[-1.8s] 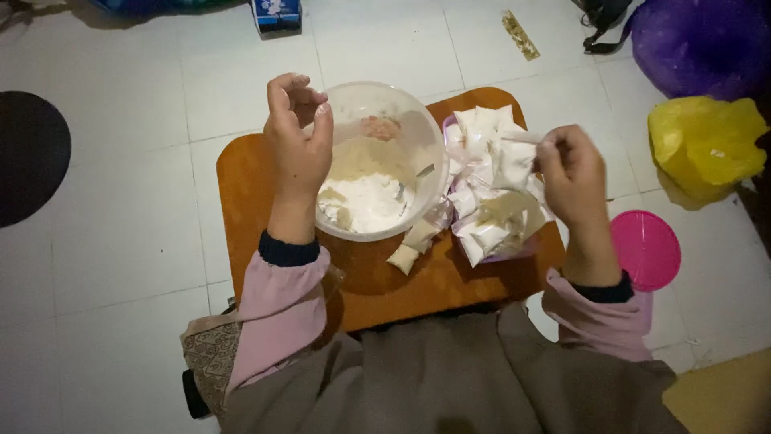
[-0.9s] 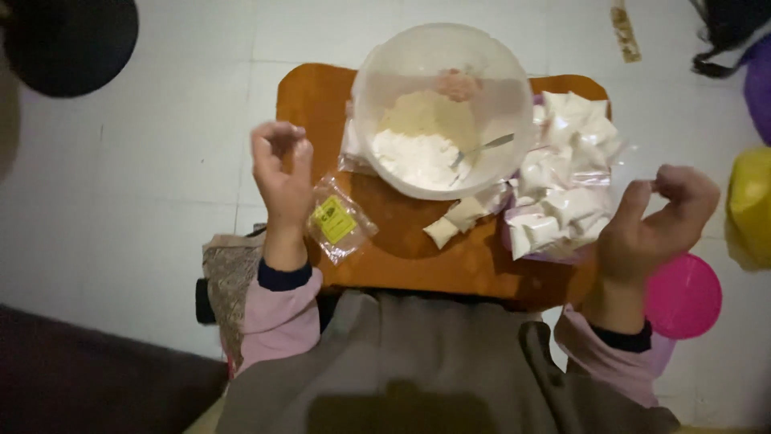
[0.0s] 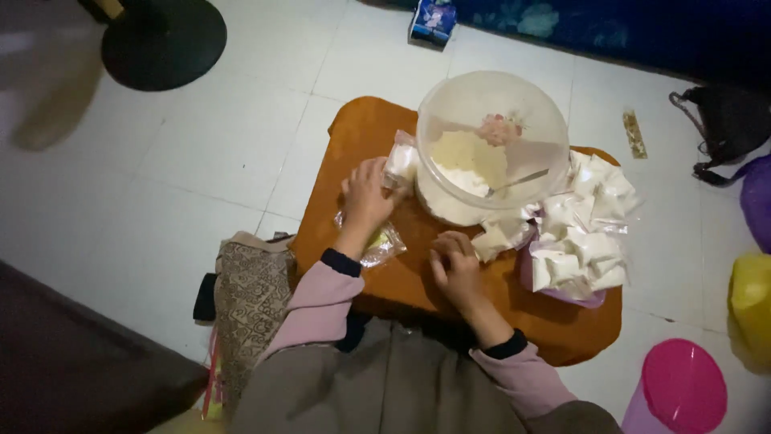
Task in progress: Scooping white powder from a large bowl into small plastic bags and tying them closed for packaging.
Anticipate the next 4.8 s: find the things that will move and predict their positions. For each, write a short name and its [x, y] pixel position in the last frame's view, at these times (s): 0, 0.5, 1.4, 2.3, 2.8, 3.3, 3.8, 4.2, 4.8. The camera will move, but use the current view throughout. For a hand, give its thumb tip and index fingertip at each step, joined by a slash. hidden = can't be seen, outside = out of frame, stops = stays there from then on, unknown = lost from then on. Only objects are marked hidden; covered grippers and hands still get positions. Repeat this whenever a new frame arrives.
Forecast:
stack of empty clear plastic bags: [401, 162] [398, 158] [358, 190] [356, 196] [357, 197] [362, 196] [362, 195] [363, 250] [363, 250]
small clear plastic bag: hidden hidden hidden hidden hidden [375, 196] [385, 217] [440, 223] [542, 167]
left hand: [407, 190]/[389, 160] [385, 188]/[385, 188] [359, 208]/[352, 181] [350, 210]/[354, 195] [346, 213]/[353, 195] [347, 209]/[352, 187] [351, 204]/[343, 178] [401, 213]/[406, 169] [530, 153]/[523, 143]
right hand: [431, 250]/[434, 248] [434, 239]/[435, 232] [374, 187]/[367, 174] [369, 197]/[366, 193] [369, 196]/[369, 191] [381, 200]/[382, 199] [403, 214]/[404, 215] [480, 204]/[476, 207] [573, 151]/[586, 138]

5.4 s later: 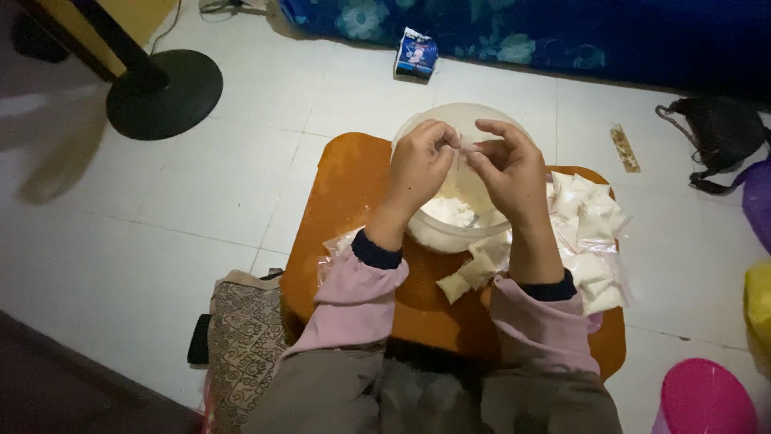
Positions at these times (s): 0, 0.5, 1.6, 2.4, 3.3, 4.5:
left hand: [443, 150]/[457, 149] [446, 149]/[460, 149] [463, 156]/[461, 152] [463, 151]/[464, 152] [466, 152]/[466, 157] [465, 167]/[461, 167]
right hand: [472, 156]/[479, 124] [475, 153]/[488, 121] [464, 161]/[483, 148] [460, 167]/[472, 152] [474, 165]/[482, 135] [469, 169]/[498, 154]

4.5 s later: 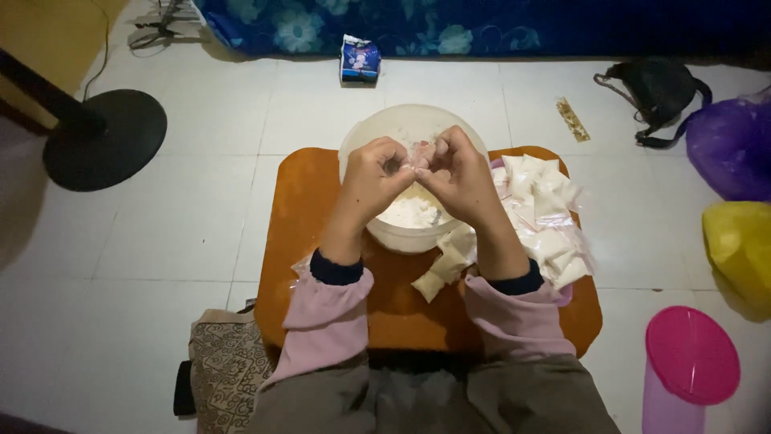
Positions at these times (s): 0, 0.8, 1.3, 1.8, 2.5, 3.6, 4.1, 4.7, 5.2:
left hand: [412, 169]/[408, 170] [413, 161]/[414, 162] [409, 160]/[415, 161] [414, 166]/[412, 167] [408, 157]/[411, 156] [430, 176]/[422, 135] [430, 176]/[420, 141] [427, 171]/[426, 137] [424, 181]/[424, 136]
right hand: [416, 171]/[441, 152] [421, 169]/[442, 157] [427, 163]/[444, 158] [436, 151]/[446, 160] [412, 170]/[413, 162] [425, 158]/[431, 164] [425, 158]/[428, 165] [425, 153]/[423, 175] [429, 151]/[423, 169]

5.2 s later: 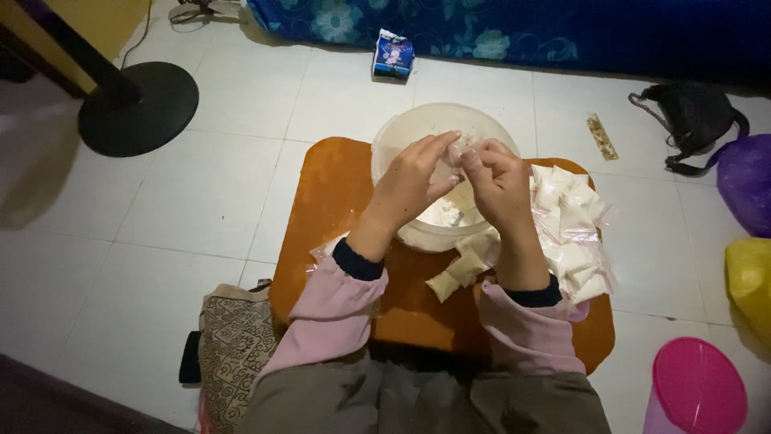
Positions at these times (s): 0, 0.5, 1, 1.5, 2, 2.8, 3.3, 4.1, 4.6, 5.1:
small clear plastic bag: [457, 154] [449, 158] [435, 152] [420, 149] [414, 147] [415, 145] [437, 159] [441, 157] [438, 155] [436, 152]
long metal spoon: hidden hidden [486, 203] [474, 195] [465, 188] [442, 165] [516, 133] [514, 119] [471, 151] [465, 154]
left hand: [455, 180]/[460, 134] [456, 174]/[450, 140] [455, 162]/[439, 138] [437, 150]/[427, 137] [429, 148]/[420, 132] [434, 147]/[422, 134] [448, 170]/[432, 148] [452, 168]/[434, 150] [457, 171]/[438, 147] [456, 166]/[441, 141]
right hand: [463, 150]/[454, 168] [471, 149]/[460, 170] [576, 130]/[543, 126] [496, 191]/[491, 194] [483, 155]/[484, 157] [471, 146]/[465, 138] [580, 106]/[579, 104] [578, 80]/[579, 71] [500, 133]/[501, 141] [494, 165]/[492, 167]

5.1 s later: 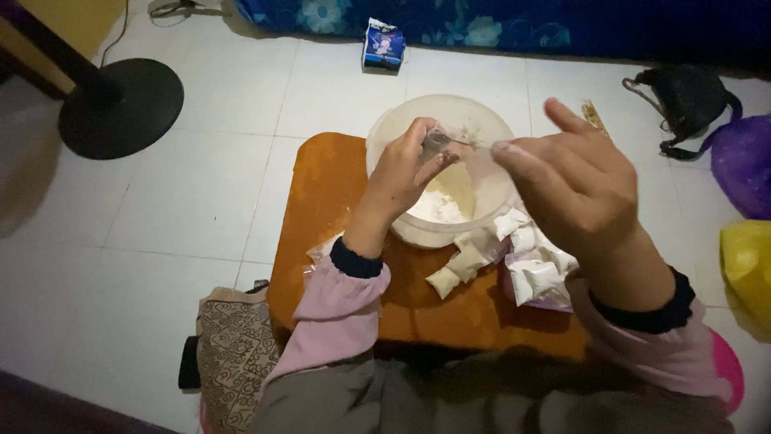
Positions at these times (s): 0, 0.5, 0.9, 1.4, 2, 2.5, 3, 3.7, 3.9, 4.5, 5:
small clear plastic bag: [436, 143] [418, 136] [413, 135] [410, 132] [434, 144] [436, 145] [429, 140] [417, 131] [414, 133] [416, 130] [429, 141]
long metal spoon: [470, 143] [524, 108] [434, 158] [439, 147] [521, 104] [493, 122] [537, 82] [442, 170] [440, 173] [487, 112] [525, 90]
left hand: [457, 157]/[441, 132] [431, 139]/[430, 121] [427, 140]/[424, 120] [429, 138]/[416, 119] [451, 154]/[427, 132] [453, 157]/[433, 134] [445, 142]/[431, 131] [437, 130]/[424, 117] [437, 132]/[422, 118] [438, 137]/[419, 117] [451, 151]/[426, 126]
right hand: [499, 154]/[497, 156] [594, 72]/[589, 75] [452, 140]/[446, 136] [462, 130]/[458, 123] [595, 70]/[596, 62] [533, 102]/[531, 99] [628, 71]/[627, 79] [461, 155]/[458, 143] [458, 152]/[455, 149] [543, 82]/[535, 76] [609, 50]/[604, 44]

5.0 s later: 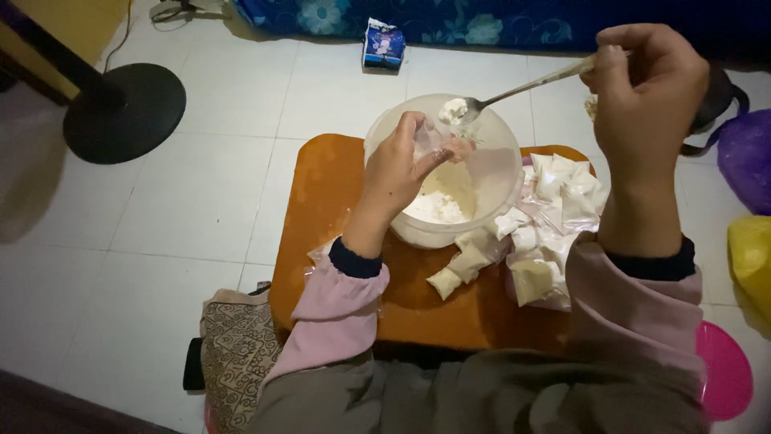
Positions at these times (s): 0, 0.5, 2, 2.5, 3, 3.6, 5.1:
small clear plastic bag: [428, 140] [429, 143] [408, 129] [412, 131] [430, 141] [427, 140] [414, 133]
long metal spoon: [524, 88] [473, 121] [434, 165] [481, 116] [521, 91] [459, 133] [445, 174]
left hand: [450, 150]/[425, 125] [452, 152]/[430, 128] [430, 140]/[414, 113] [433, 130]/[412, 111] [450, 144]/[424, 128] [448, 142]/[426, 123] [433, 135]/[421, 115]
right hand: [610, 47]/[604, 41] [513, 92]/[512, 97] [458, 149]/[453, 142] [537, 91]/[531, 86] [603, 48]/[603, 45] [494, 142]/[494, 147] [468, 152]/[464, 143]

